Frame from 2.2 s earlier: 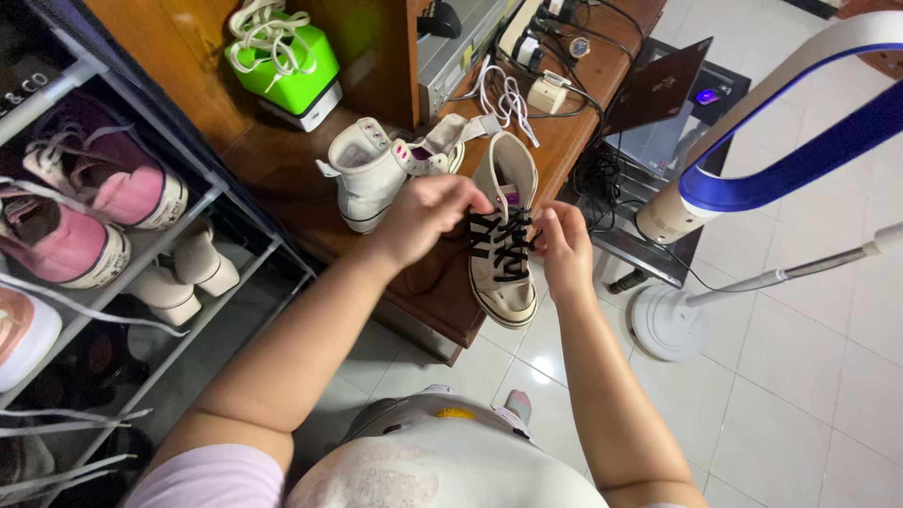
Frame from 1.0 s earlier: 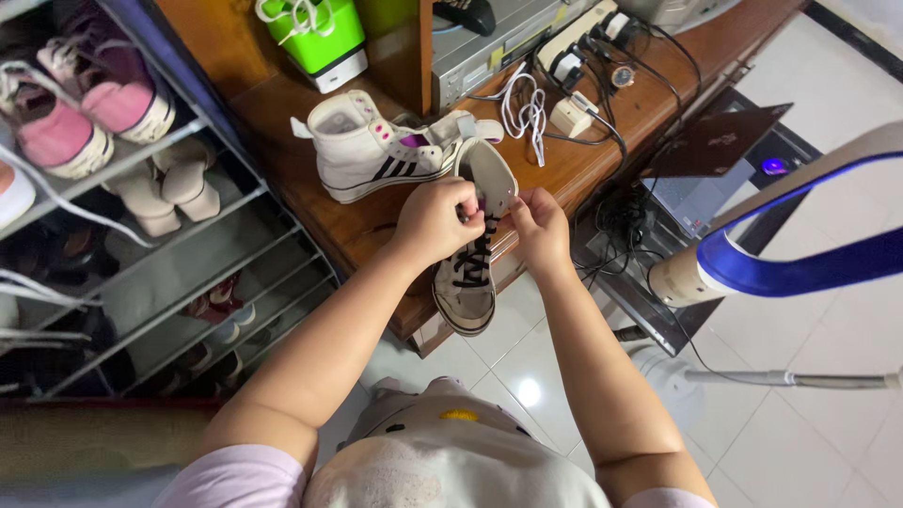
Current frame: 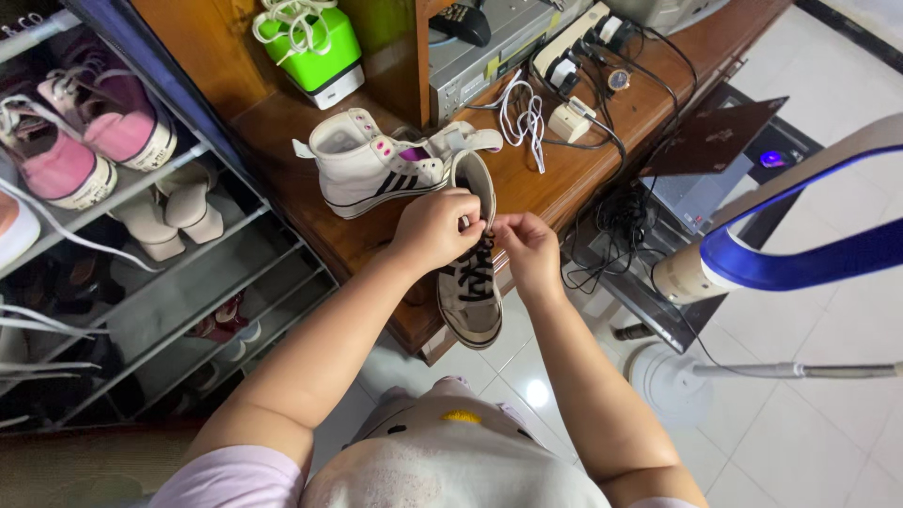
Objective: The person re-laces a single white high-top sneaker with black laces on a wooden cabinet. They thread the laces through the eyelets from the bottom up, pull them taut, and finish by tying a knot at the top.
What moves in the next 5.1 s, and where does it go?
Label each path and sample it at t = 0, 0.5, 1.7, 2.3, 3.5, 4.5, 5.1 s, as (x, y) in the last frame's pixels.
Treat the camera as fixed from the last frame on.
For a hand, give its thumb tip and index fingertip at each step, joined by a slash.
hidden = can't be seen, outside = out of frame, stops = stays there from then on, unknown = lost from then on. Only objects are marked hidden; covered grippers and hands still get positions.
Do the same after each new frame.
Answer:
white high-top sneaker with black laces: (470, 254) (439, 258) (453, 255) (449, 260) (445, 264) (450, 261) (445, 250)
black shoelace: (477, 262) (445, 262) (457, 263) (463, 266) (435, 269) (444, 270) (455, 259)
left hand: (485, 226)/(469, 224) (451, 200)/(449, 193) (460, 240)/(451, 230) (465, 234)/(453, 234) (427, 214)/(426, 226) (427, 231)/(426, 237) (402, 229)/(393, 221)
right hand: (498, 223)/(495, 221) (559, 232)/(551, 227) (515, 223)/(523, 214) (508, 227)/(505, 236) (435, 231)/(428, 217) (437, 236)/(417, 196) (498, 226)/(482, 194)

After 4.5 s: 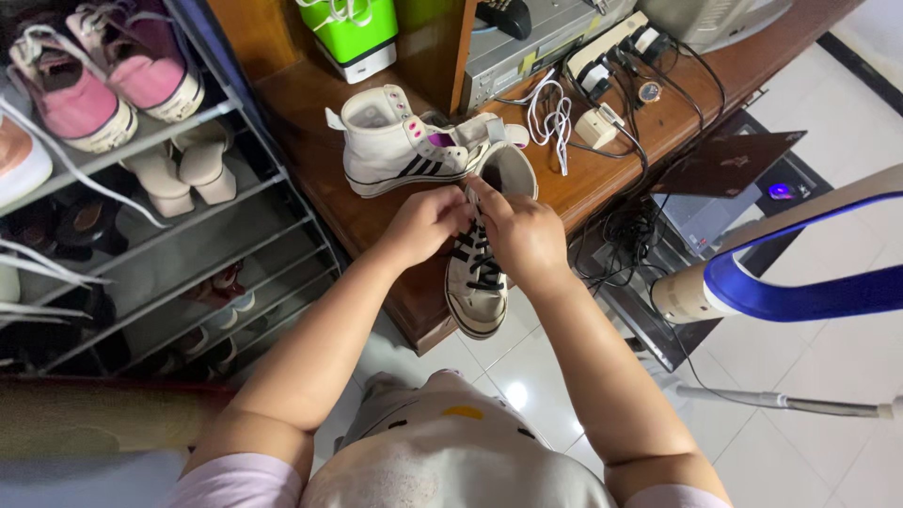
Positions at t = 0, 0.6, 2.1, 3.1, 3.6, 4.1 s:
black shoelace: (483, 254) (491, 244) (471, 220) (467, 243) (478, 247) (488, 249)
left hand: (467, 214)/(464, 219) (444, 209)/(434, 200) (430, 222)/(443, 254) (430, 237)/(439, 245) (462, 186)/(467, 186) (525, 211)/(516, 197)
right hand: (482, 218)/(471, 176) (544, 216)/(534, 182) (439, 247)/(441, 235) (445, 280)/(444, 268) (524, 231)/(519, 220) (524, 212)/(522, 196)

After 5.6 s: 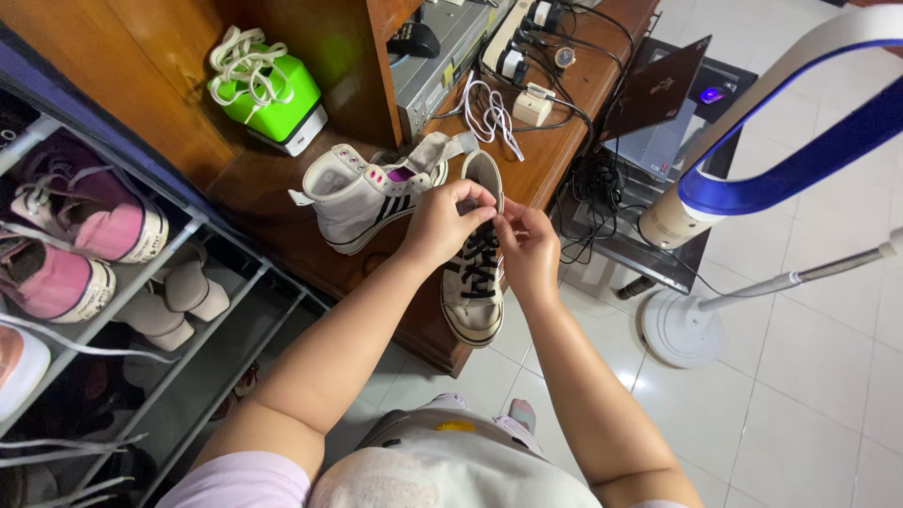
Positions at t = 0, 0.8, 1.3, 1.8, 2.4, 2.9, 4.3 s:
white high-top sneaker with black laces: (476, 254) (477, 255) (476, 250) (483, 241) (488, 233) (468, 243) (334, 396)
black shoelace: (480, 257) (481, 255) (483, 253) (482, 245) (486, 230) (479, 238) (479, 238)
left hand: (494, 211)/(490, 202) (486, 203)/(469, 208) (491, 203)/(476, 203) (483, 183)/(481, 180) (476, 197)/(476, 197) (450, 202)/(448, 196) outside/(270, 499)
right hand: (496, 218)/(502, 201) (507, 217)/(505, 207) (514, 200)/(512, 196) (546, 192)/(545, 186) (552, 184)/(551, 170) (506, 285)/(496, 235) (330, 327)/(320, 314)

